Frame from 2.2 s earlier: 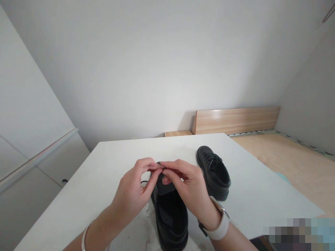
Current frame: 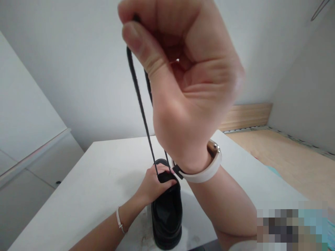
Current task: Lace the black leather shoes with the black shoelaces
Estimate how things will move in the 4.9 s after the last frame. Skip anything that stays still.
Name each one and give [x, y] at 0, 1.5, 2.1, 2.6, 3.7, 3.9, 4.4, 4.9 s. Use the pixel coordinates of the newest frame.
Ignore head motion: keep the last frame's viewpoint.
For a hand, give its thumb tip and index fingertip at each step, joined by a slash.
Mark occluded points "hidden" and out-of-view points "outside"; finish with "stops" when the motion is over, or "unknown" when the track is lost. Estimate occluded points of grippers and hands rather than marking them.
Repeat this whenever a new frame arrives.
black leather shoe: [166, 204] [165, 196] stops
black shoelace: hidden [166, 153] [163, 170] stops
left hand: [175, 179]/[174, 175] [147, 123]/[140, 119] [96, 154]/[95, 159] [91, 161]/[87, 165] [150, 179]/[153, 181] [151, 178]/[154, 181] [151, 176]/[156, 177] [158, 179]/[159, 172]

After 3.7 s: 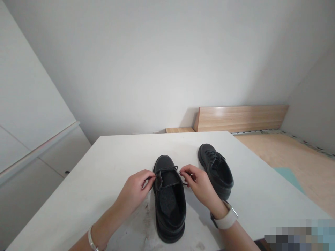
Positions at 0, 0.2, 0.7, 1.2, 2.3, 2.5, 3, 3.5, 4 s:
black shoelace: [167, 170] [167, 170] [168, 170] [169, 170] [173, 170] [173, 171] [176, 152] [172, 155] [170, 172]
left hand: [154, 179]/[157, 181] [155, 178]/[158, 180] [155, 176]/[160, 177] [163, 179]/[164, 172] [140, 132]/[142, 132] [141, 124]/[143, 123] [176, 132]/[177, 135] [170, 136]/[170, 129] [127, 151]/[127, 160]
right hand: [182, 172]/[180, 175] [180, 172]/[178, 175] [180, 171]/[176, 173] [175, 175]/[174, 173] [197, 139]/[193, 138] [204, 124]/[202, 124] [179, 129]/[176, 128] [175, 141]/[175, 138] [202, 147]/[202, 148]

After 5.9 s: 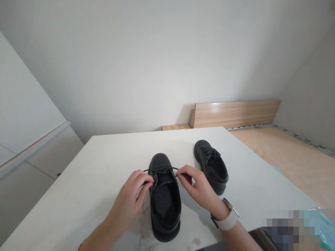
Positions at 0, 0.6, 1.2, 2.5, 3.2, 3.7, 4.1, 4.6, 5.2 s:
black leather shoe: [164, 196] [164, 196] [164, 196] [163, 196] [163, 197] [160, 202] [160, 205] [161, 205] [160, 202]
black shoelace: [162, 170] [162, 170] [162, 169] [163, 169] [163, 171] [156, 174] [159, 173] [162, 172] [162, 177]
left hand: [150, 181]/[153, 186] [153, 181]/[156, 183] [152, 180]/[155, 181] [156, 181]/[159, 177] [153, 179]/[157, 182] [144, 152]/[146, 154] [153, 154]/[154, 155] [160, 163]/[161, 159] [153, 168]/[158, 167]
right hand: [180, 176]/[176, 178] [179, 179]/[175, 181] [178, 174]/[172, 176] [176, 175]/[170, 175] [173, 175]/[170, 180] [168, 156]/[161, 160] [159, 158]/[153, 163] [164, 166]/[158, 159] [172, 166]/[165, 167]

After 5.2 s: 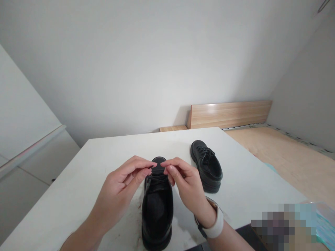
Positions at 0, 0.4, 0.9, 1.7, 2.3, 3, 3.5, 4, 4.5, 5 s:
left hand: [149, 168]/[154, 167] [134, 164]/[136, 166] [141, 184]/[144, 185] [147, 190]/[154, 192] [142, 188]/[149, 189] [148, 190]/[153, 186] [146, 189]/[156, 185] [148, 184]/[154, 186] [161, 181]/[162, 186] [159, 180]/[162, 185]
right hand: [167, 166]/[161, 167] [194, 158]/[180, 170] unknown

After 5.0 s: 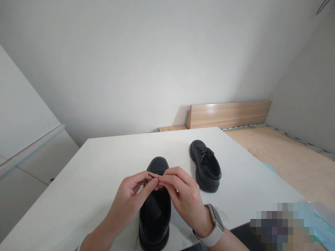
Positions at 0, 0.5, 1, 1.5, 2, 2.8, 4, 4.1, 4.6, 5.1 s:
black shoelace: [155, 176] [160, 180] [157, 179] [158, 179] [158, 179] [157, 178] [159, 176] [158, 175] [155, 176] [156, 183]
left hand: [159, 179]/[161, 184] [153, 187]/[159, 189] [149, 185]/[154, 188] [154, 179]/[153, 182] [159, 181]/[159, 178] [159, 181]/[160, 183] [153, 186]/[160, 194] [153, 185]/[159, 195] [154, 184]/[161, 187] [147, 187]/[146, 194]
right hand: [166, 182]/[155, 182] [164, 192]/[159, 181] [164, 173]/[164, 175] [163, 177]/[163, 176] [161, 180]/[159, 180] [158, 181]/[154, 175] [165, 180]/[158, 184] [162, 180]/[156, 184] [161, 180]/[156, 182] [167, 185]/[164, 184]

